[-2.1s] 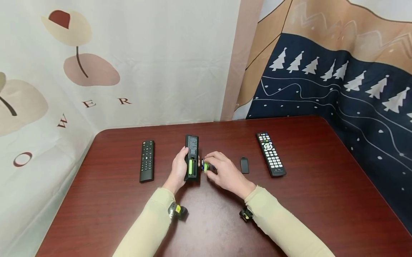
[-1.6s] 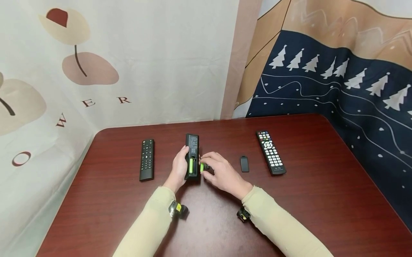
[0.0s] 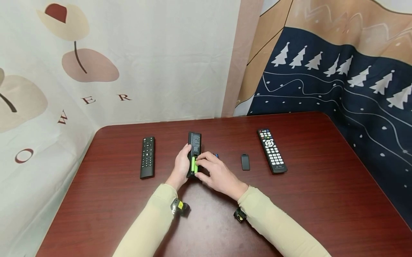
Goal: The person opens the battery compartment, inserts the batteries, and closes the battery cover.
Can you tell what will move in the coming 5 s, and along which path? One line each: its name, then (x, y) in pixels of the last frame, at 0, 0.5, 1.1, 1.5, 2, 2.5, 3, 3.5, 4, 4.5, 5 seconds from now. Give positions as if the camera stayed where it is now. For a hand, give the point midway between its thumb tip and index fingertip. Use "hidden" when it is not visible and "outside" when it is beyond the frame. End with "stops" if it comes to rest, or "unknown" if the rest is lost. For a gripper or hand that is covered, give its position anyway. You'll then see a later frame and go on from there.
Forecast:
right hand: (190, 170) (190, 169) (191, 167) (194, 168) (196, 168) (196, 169) (200, 165) (206, 164) (216, 161) (224, 157) (231, 156)

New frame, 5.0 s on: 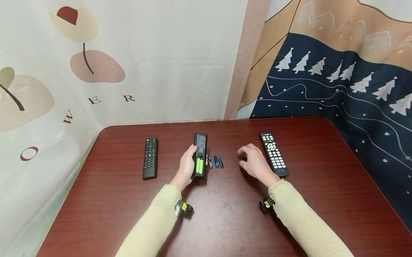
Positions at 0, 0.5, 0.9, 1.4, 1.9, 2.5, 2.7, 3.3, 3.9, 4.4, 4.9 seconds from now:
small black battery cover: hidden (247, 164) (247, 164) (247, 165) (246, 166) (246, 167) (246, 168) (246, 169) (242, 168) (237, 168) (229, 168)
right hand: (234, 158) (239, 158) (240, 159) (241, 160) (240, 161) (239, 162) (239, 162) (238, 161) (235, 160) (230, 159) (223, 159)

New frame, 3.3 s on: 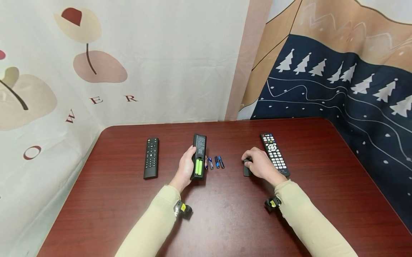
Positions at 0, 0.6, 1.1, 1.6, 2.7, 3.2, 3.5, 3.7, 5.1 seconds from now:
small black battery cover: (247, 169) (243, 169) (237, 168) (230, 168) (216, 169) (211, 169) (208, 169) (206, 170) (205, 170)
right hand: (239, 162) (236, 160) (231, 159) (223, 159) (210, 160) (205, 160) (202, 160) (200, 160) (198, 161)

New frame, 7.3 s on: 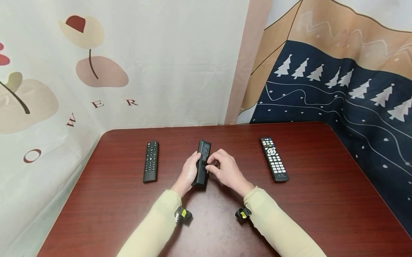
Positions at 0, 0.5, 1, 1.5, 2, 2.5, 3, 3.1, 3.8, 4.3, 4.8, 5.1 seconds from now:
black remote with small dark buttons: (202, 163) (198, 162) (194, 161) (189, 160) (187, 160) (185, 159) (182, 159) (182, 159) (179, 159) stops
small black battery cover: (202, 175) (197, 174) (193, 172) hidden hidden hidden hidden hidden hidden hidden hidden hidden
left hand: (198, 154) (193, 153) (189, 153) (186, 152) (183, 153) (181, 154) (177, 153) (177, 154) (172, 153) stops
right hand: (202, 166) (208, 166) (215, 165) (224, 164) (236, 160) (249, 157) (258, 156) (260, 155) (265, 154) stops

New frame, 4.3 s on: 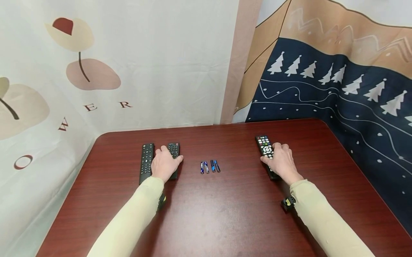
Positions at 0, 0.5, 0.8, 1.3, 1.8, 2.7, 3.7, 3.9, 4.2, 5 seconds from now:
long black remote with white buttons: (269, 157) (269, 157) (268, 157) (265, 157) (257, 155) (248, 155) (241, 155) (240, 155) (238, 155) (235, 154)
left hand: (167, 153) (168, 153) (168, 152) (170, 150) (174, 152) (186, 156) (204, 159) (209, 160) (217, 162) (231, 167)
right hand: (264, 152) (263, 153) (263, 152) (260, 152) (253, 151) (243, 152) (238, 150) (237, 150) (235, 151) (232, 151)

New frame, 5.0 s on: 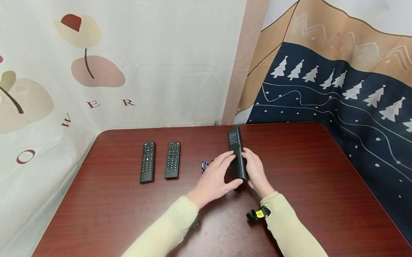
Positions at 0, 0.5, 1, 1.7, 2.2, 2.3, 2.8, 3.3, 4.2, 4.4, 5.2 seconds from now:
black battery cover of the long remote: (238, 168) (238, 168) (238, 168) (237, 169) (236, 168) (235, 168) (232, 166) (229, 166) (224, 166) (222, 166) (210, 165)
left hand: (233, 168) (235, 170) (236, 170) (235, 172) (234, 171) (233, 171) (232, 165) (229, 164) (223, 164) (221, 164) (210, 163)

